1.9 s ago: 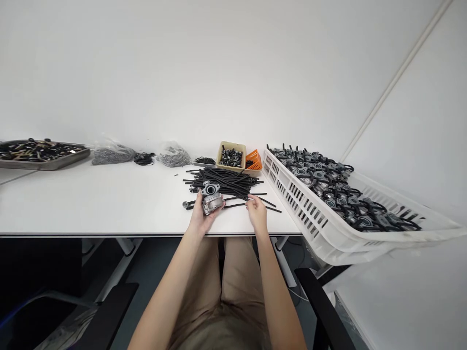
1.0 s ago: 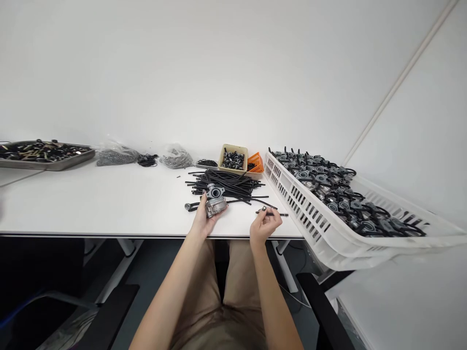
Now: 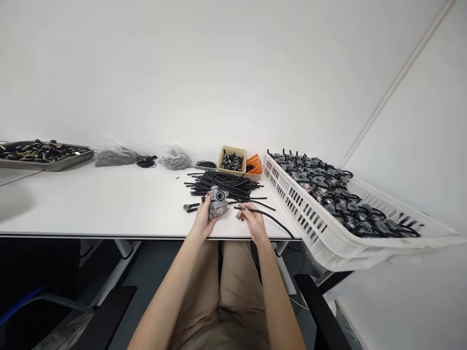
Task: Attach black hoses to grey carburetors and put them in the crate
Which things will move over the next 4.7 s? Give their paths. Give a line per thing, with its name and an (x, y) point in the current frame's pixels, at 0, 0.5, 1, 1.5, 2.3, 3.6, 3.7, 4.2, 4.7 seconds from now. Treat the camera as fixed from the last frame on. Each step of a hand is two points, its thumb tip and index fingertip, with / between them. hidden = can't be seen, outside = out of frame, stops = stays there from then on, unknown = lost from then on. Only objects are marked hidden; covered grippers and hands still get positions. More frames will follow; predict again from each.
grey metal carburetor: (217, 202) (218, 203) (219, 201) (220, 202) (224, 207) (227, 216) (226, 216) (225, 206) (221, 203)
long black hose: (267, 215) (261, 215) (262, 216) (259, 223) (243, 202) (233, 198) (232, 198) (219, 204) (223, 206)
right hand: (242, 207)/(240, 207) (234, 208)/(235, 214) (231, 211)/(235, 215) (228, 212)/(232, 216) (229, 213)/(241, 204) (231, 229)/(237, 192) (231, 228)/(237, 192) (233, 209)/(238, 195) (233, 211)/(235, 217)

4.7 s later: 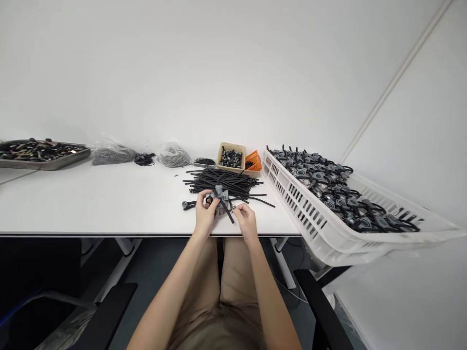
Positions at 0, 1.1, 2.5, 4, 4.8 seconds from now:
grey metal carburetor: (220, 200) hidden (226, 208) (456, 177) (340, 181)
long black hose: (222, 203) (223, 201) (225, 212) outside hidden
right hand: (232, 208)/(234, 214) (230, 211)/(230, 209) (238, 205)/(239, 203) (426, 179)/outside (339, 181)/(339, 170)

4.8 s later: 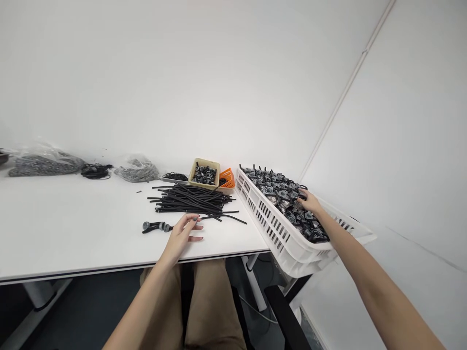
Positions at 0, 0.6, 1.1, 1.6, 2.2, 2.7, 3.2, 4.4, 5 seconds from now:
grey metal carburetor: hidden hidden (50, 190) (50, 190) (50, 190) (50, 190) hidden (213, 229) (211, 231)
grey cap with short black elbow tube: hidden hidden hidden hidden (186, 226) (190, 229) (232, 232) (228, 215) (221, 217)
left hand: (197, 217)/(199, 217) (202, 220)/(202, 220) (201, 221)/(201, 220) (200, 222)/(201, 222) (157, 219)/(158, 227) (43, 207)/(19, 205) unknown
right hand: (298, 198)/(298, 189) (295, 198)/(298, 188) (295, 194)/(303, 185) (305, 183)/(310, 177) (187, 224)/(182, 225) (196, 229)/(189, 231) (233, 234)/(230, 229) (231, 215)/(230, 211) (222, 220)/(218, 213)

